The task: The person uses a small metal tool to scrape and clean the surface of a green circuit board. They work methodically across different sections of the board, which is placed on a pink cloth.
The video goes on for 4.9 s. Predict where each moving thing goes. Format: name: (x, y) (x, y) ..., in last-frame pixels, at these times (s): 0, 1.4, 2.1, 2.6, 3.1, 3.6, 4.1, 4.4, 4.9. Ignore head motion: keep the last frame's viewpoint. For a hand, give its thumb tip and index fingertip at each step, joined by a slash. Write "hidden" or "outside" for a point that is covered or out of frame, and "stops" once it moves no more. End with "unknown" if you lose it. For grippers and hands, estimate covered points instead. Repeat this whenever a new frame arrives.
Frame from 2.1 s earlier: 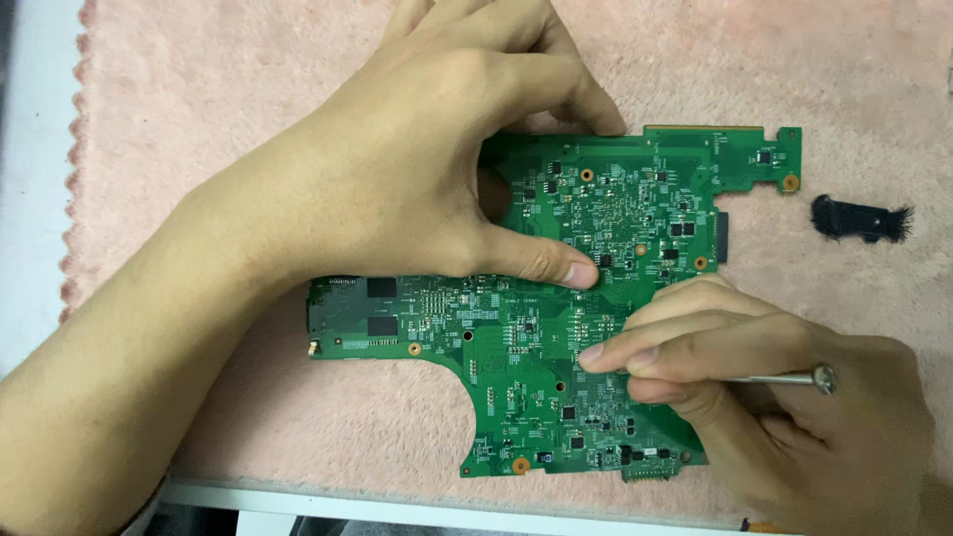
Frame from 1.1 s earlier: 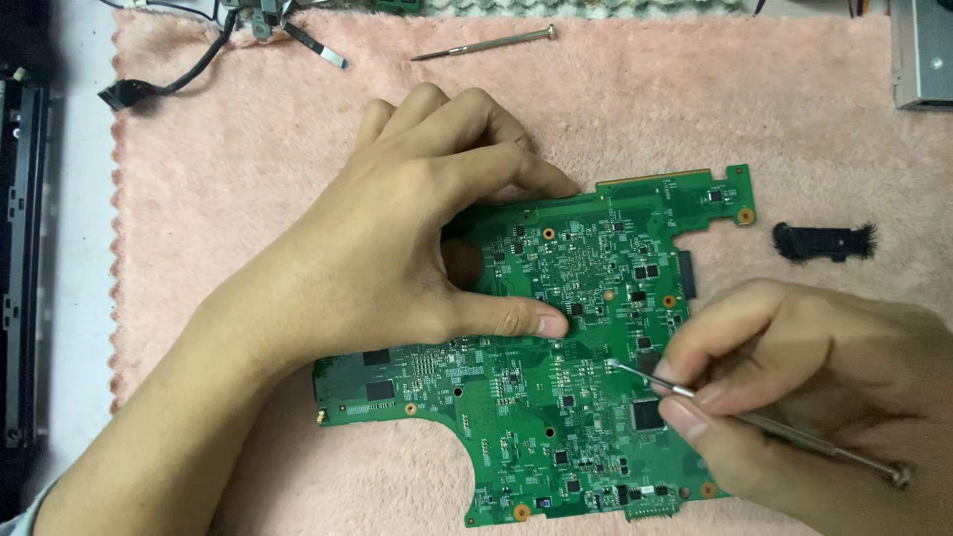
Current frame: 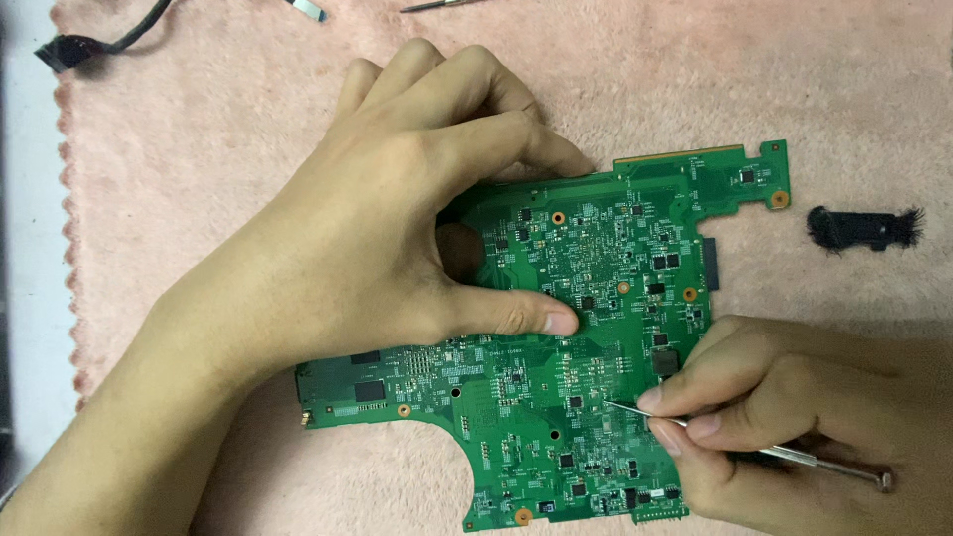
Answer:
small silver precision screwdriver: (749, 444) (749, 439) (748, 443) (751, 430) (748, 432) (738, 426) (738, 418) stops
right hand: (657, 434)/(691, 436) (660, 429)/(695, 430) (654, 429)/(712, 438) (666, 426)/(717, 435) (658, 434)/(708, 438) (662, 427)/(698, 436) (659, 413)/(678, 412) (659, 410)/(672, 406) (659, 413)/(683, 412)

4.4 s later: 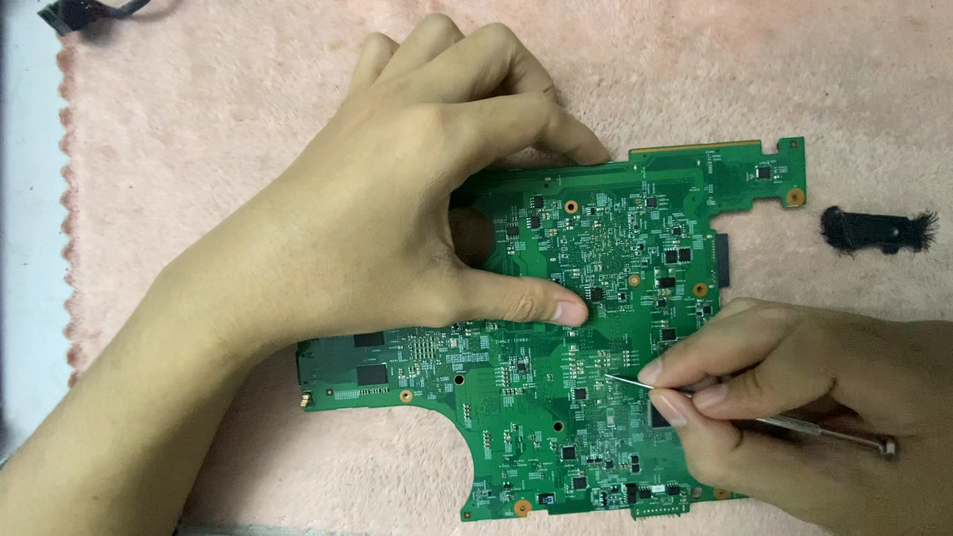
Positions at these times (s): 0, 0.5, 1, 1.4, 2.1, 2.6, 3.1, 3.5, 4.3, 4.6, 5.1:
right hand: (666, 404)/(681, 399) (667, 407)/(693, 406) (667, 407)/(703, 408) (672, 402)/(670, 392) (663, 411)/(687, 417) (671, 407)/(654, 391) (676, 419)/(669, 408) (668, 412)/(672, 411) (667, 411)/(682, 406) (666, 410)/(668, 399) (670, 397)/(670, 390)

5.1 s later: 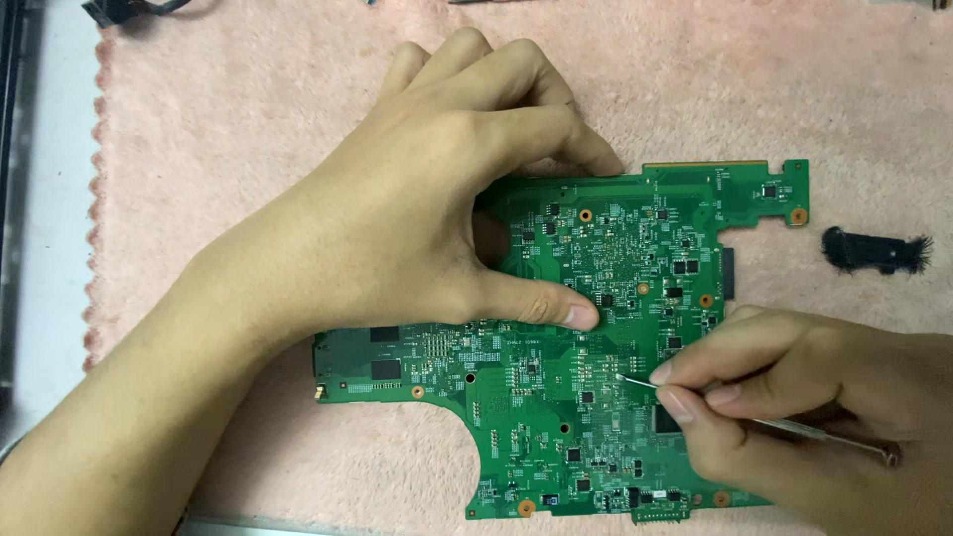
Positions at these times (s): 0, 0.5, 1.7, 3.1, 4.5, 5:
small silver precision screwdriver: (755, 418) (757, 420) (857, 332) (747, 396) (752, 395) (706, 405)
right hand: (673, 404)/(674, 396) (680, 409)/(674, 395) (790, 334)/(732, 300) (686, 398)/(708, 388) (679, 374)/(709, 404) (656, 378)/(671, 392)

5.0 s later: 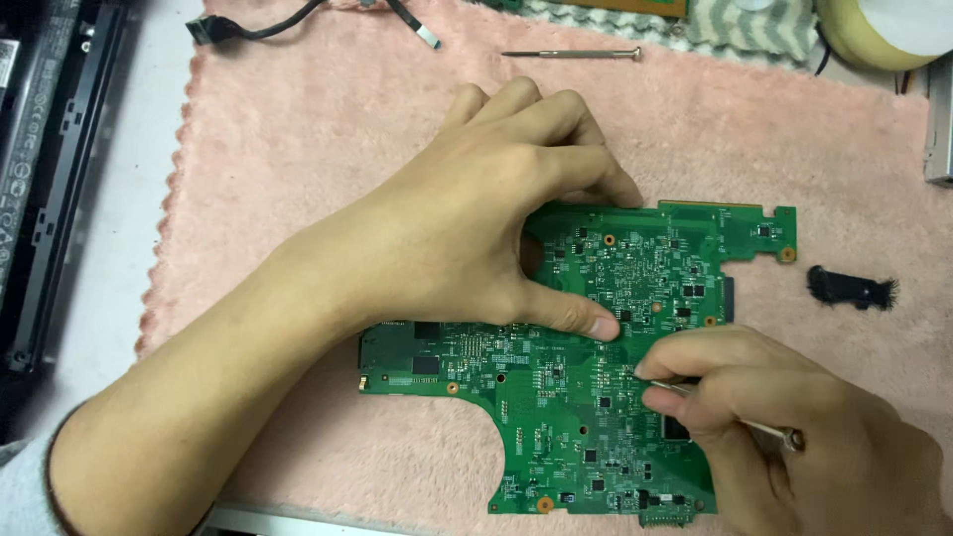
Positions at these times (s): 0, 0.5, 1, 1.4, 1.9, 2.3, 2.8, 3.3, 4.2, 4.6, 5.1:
small silver precision screwdriver: (712, 408) (725, 401) (757, 389) (755, 382) (752, 367) (741, 368) (810, 324) (744, 357) (749, 348) (750, 353) (757, 340)
left hand: (608, 351)/(636, 212) (612, 348)/(639, 211) (616, 343)/(639, 209) (622, 343)/(647, 210) (630, 277)/(646, 205) (622, 222)/(645, 206) (615, 205)/(634, 197) (618, 185)/(635, 183) (621, 187)/(642, 180) (616, 191)/(636, 182) (611, 192)/(627, 189)
right hand: (667, 386)/(683, 395) (701, 397)/(716, 397) (703, 392)/(724, 383) (702, 368)/(752, 370) (716, 367)/(777, 361) (707, 360)/(762, 361) (758, 313)/(838, 321) (712, 369)/(741, 368) (707, 345)/(763, 352) (714, 377)/(760, 358) (719, 333)/(787, 344)

